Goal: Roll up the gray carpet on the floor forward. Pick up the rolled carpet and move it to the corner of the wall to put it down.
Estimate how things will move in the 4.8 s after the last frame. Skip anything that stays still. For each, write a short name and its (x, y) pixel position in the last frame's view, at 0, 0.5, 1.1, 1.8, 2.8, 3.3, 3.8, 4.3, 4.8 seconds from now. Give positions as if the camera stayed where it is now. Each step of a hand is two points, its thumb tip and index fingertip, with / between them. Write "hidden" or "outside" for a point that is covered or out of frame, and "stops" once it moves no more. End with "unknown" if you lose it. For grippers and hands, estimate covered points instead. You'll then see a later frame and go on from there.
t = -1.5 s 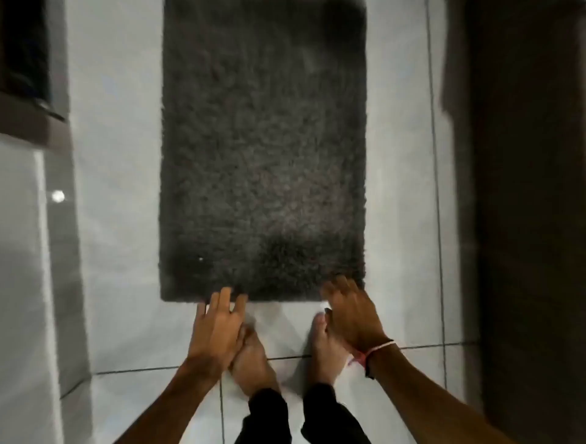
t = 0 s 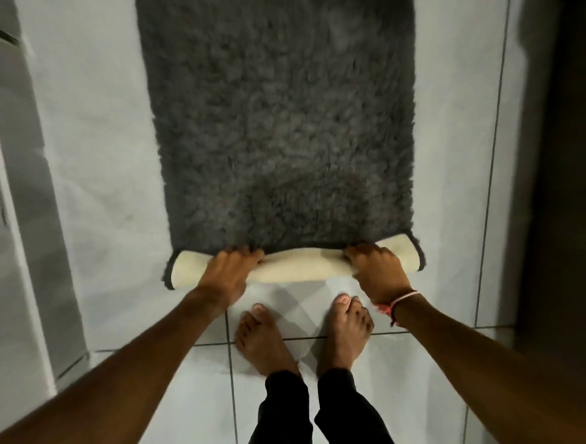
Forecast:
gray shaggy carpet with cream backing: (286, 146) (286, 143) (283, 179) (283, 227) (283, 266) (278, 226) (282, 223) (277, 125) hidden
left hand: (242, 272)/(260, 248) (229, 248)/(248, 197) (245, 279)/(240, 230) (236, 299)/(248, 245) (249, 299)/(250, 241) (259, 267)/(254, 196) (255, 263)/(253, 195) (234, 212)/(206, 134) unknown
right hand: (354, 268)/(345, 250) (351, 231)/(347, 192) (337, 266)/(342, 216) (344, 273)/(334, 230) (337, 273)/(328, 230) (332, 208)/(329, 187) (375, 193)/(367, 209) (374, 21)/(403, 85) unknown

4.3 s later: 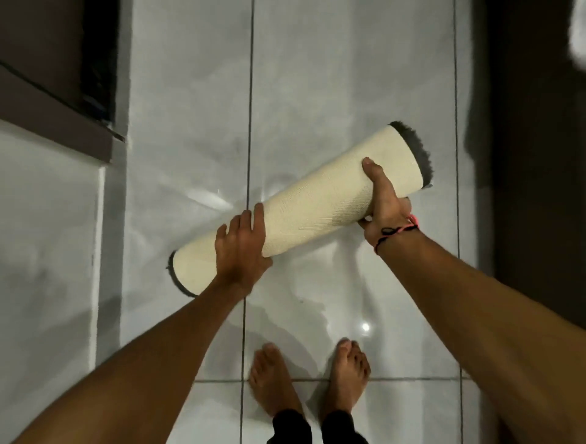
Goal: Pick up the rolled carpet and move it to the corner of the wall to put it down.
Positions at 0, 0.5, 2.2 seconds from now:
gray shaggy carpet with cream backing: (304, 209) outside outside
left hand: (268, 261)/(255, 209) outside outside
right hand: (361, 162)/(382, 187) outside outside

